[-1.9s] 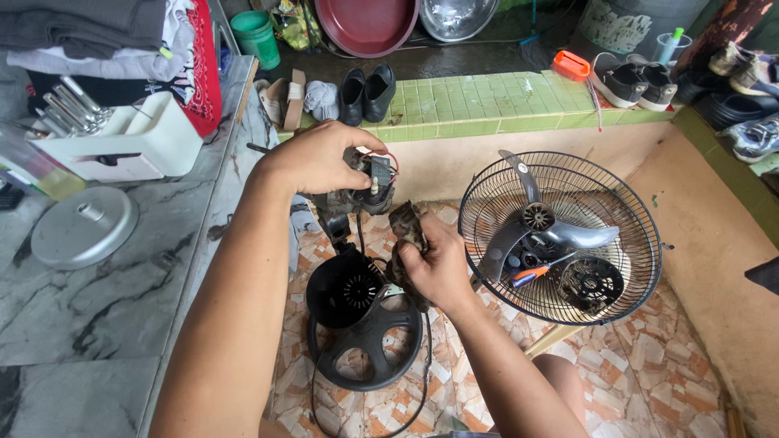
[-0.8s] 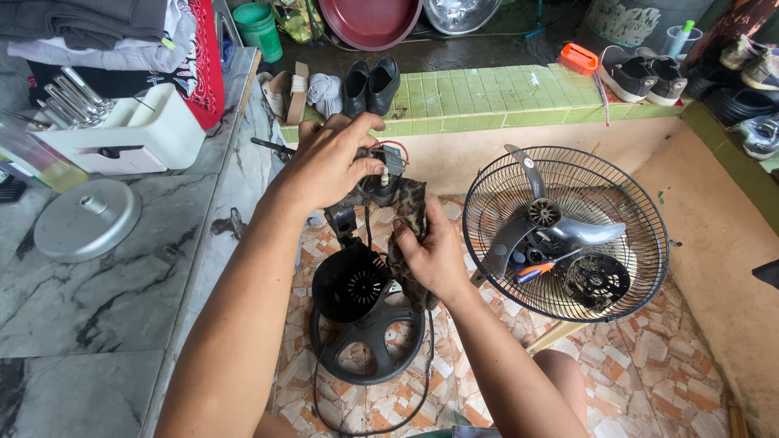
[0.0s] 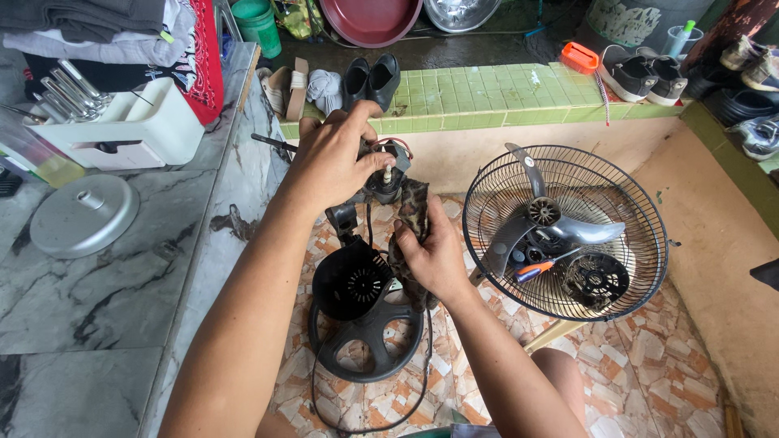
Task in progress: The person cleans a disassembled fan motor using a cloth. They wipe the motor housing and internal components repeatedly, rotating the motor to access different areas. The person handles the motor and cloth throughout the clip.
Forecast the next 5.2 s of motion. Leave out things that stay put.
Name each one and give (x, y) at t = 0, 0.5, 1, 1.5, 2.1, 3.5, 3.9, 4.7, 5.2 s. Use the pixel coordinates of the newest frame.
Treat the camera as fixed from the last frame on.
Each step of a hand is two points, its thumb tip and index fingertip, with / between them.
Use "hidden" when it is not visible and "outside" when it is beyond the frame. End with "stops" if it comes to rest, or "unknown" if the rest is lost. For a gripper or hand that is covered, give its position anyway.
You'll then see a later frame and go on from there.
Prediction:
exposed fan motor with wires: (374, 175) (374, 175) (375, 175) (375, 171) (369, 160) (368, 170) (364, 169) (365, 166) (363, 159)
dirty camouflage-patterned cloth: (411, 226) (412, 226) (410, 210) (402, 207) (391, 206) (371, 211) (371, 220) (366, 236) (370, 207)
left hand: (395, 161)/(376, 109) (400, 159)/(375, 107) (399, 160)/(382, 114) (389, 155)/(387, 137) (385, 149)/(382, 132) (379, 147)/(385, 139) (369, 125)/(378, 124) (364, 133)/(378, 124) (360, 127)/(377, 123)
right hand: (399, 225)/(408, 204) (398, 226)/(407, 202) (402, 221)/(411, 186) (398, 216)/(402, 186) (394, 224)/(394, 196) (372, 222)/(377, 178) (373, 231)/(376, 190) (363, 213)/(372, 191) (371, 224)/(392, 170)

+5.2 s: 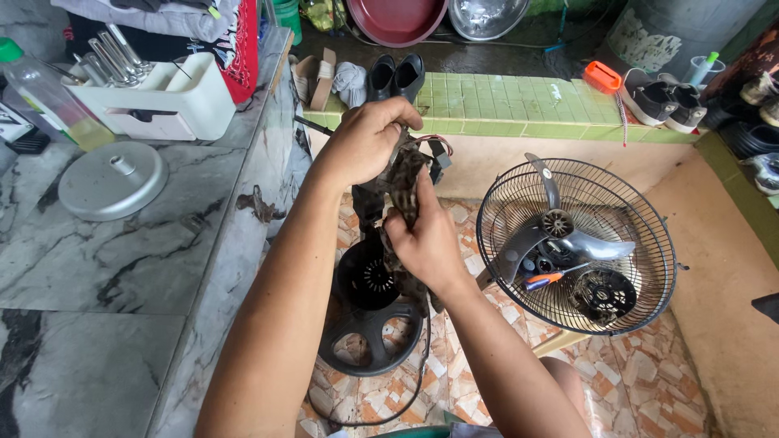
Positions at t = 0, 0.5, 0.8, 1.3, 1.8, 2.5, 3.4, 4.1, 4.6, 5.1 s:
exposed fan motor with wires: (399, 153) (395, 159) (393, 166) (386, 161) (382, 158) (394, 162) (396, 164) (394, 160) (399, 158) (401, 163)
dirty camouflage-patterned cloth: (400, 201) (393, 213) (397, 252) (403, 274) (390, 223) (394, 225) (390, 224) (401, 230) (409, 240) (398, 269)
left hand: (400, 123)/(417, 120) (399, 132)/(413, 123) (389, 158)/(402, 137) (378, 115)/(386, 126) (383, 116)/(386, 125) (396, 126)/(392, 129) (398, 127)/(397, 129) (395, 130)/(395, 134) (399, 126)/(398, 128) (405, 132)/(400, 137)
right hand: (399, 218)/(426, 167) (392, 221)/(387, 177) (406, 266)/(398, 244) (398, 224)/(396, 178) (396, 234)/(388, 195) (394, 240)/(399, 192) (392, 241)/(396, 181) (406, 247)/(413, 195) (410, 241)/(414, 226) (392, 231)/(394, 236)

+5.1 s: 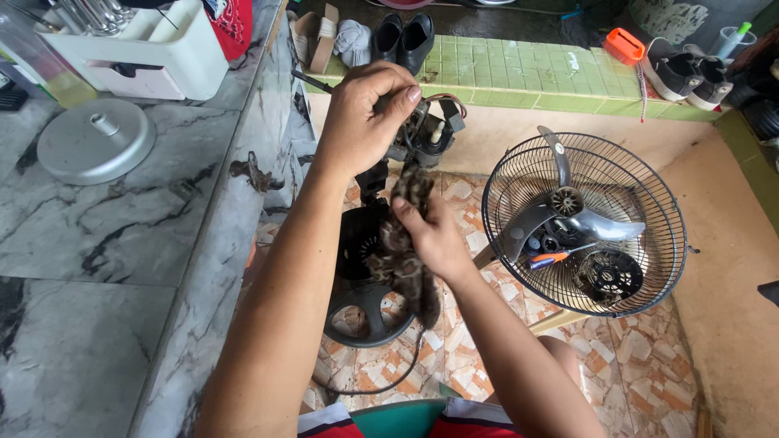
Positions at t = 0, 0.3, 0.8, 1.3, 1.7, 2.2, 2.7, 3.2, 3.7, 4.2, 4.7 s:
dirty camouflage-patterned cloth: (403, 243) (388, 243) (394, 224) (412, 273) (413, 283) (409, 278) (407, 275) (434, 268) (417, 268) (406, 270) (377, 265)
right hand: (398, 203)/(400, 208) (398, 182)/(394, 200) (399, 213)/(401, 200) (380, 206)/(386, 160) (379, 211)/(376, 170) (377, 212)/(383, 166) (378, 204)/(389, 162) (383, 199)/(382, 170) (369, 202)/(370, 184) (366, 203)/(366, 182) (352, 197)/(380, 148)

